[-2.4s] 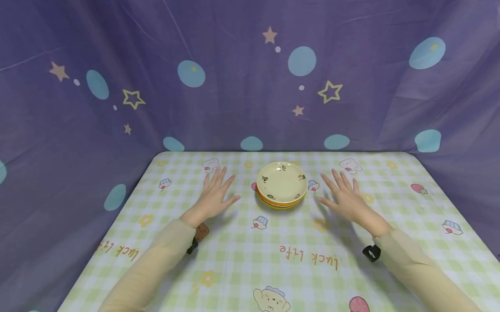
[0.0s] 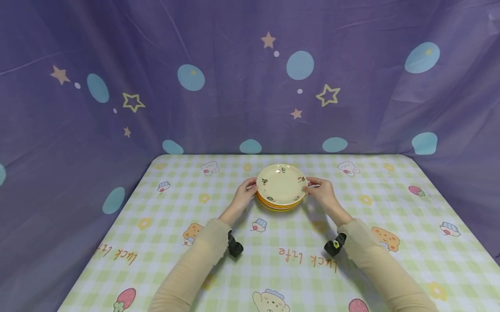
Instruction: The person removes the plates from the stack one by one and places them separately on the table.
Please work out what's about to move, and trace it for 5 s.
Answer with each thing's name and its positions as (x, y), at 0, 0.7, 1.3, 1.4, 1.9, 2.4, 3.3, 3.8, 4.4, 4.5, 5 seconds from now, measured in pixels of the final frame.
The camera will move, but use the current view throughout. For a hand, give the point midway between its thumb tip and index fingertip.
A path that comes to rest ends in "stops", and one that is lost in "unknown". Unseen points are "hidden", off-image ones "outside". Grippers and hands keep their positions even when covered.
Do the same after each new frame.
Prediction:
cream floral plate: (281, 184) (285, 184) (294, 182) (297, 181) (313, 178) (326, 180) (336, 187) (334, 191) stops
right hand: (299, 184) (303, 182) (312, 180) (315, 179) (331, 178) (345, 179) (351, 186) (349, 189) (353, 191) stops

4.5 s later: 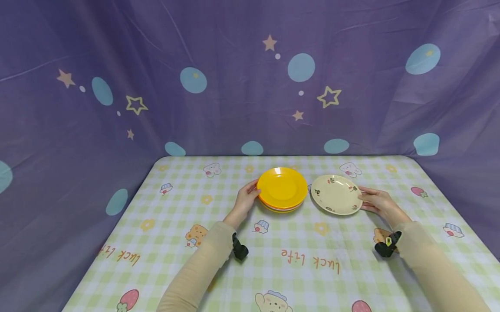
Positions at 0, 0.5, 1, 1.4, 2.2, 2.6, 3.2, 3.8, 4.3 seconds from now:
right hand: (355, 192) (355, 192) (353, 185) (339, 181) (311, 185) (304, 185) (299, 185) stops

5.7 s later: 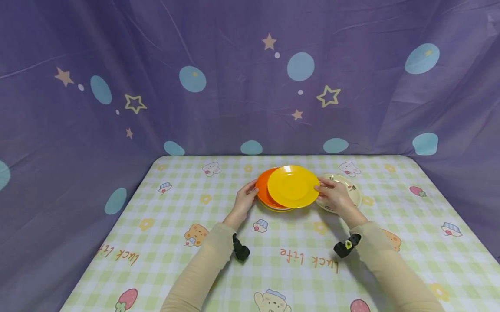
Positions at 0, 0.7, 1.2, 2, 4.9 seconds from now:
yellow plate: (294, 186) (305, 183) (319, 181) (341, 180) hidden
right hand: (311, 182) (323, 179) (337, 178) (357, 181) unknown

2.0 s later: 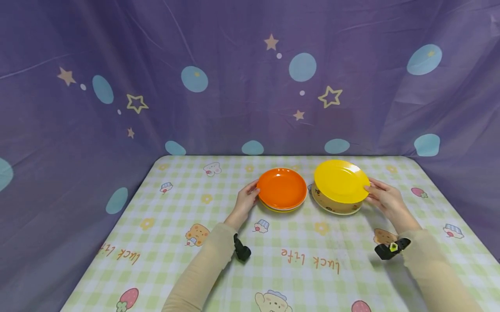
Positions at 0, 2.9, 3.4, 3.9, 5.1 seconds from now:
yellow plate: (342, 181) hidden hidden (392, 195) (393, 195)

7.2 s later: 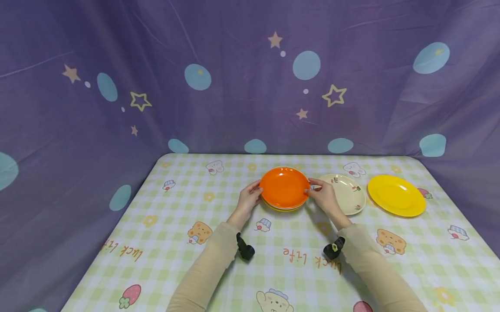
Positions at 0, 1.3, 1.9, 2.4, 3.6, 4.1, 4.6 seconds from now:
orange plate: (284, 187) (289, 189) (298, 192) (304, 197) (337, 227) (346, 237) (356, 249)
right hand: (301, 185) (308, 187) (316, 187) (321, 190) (350, 210) unknown

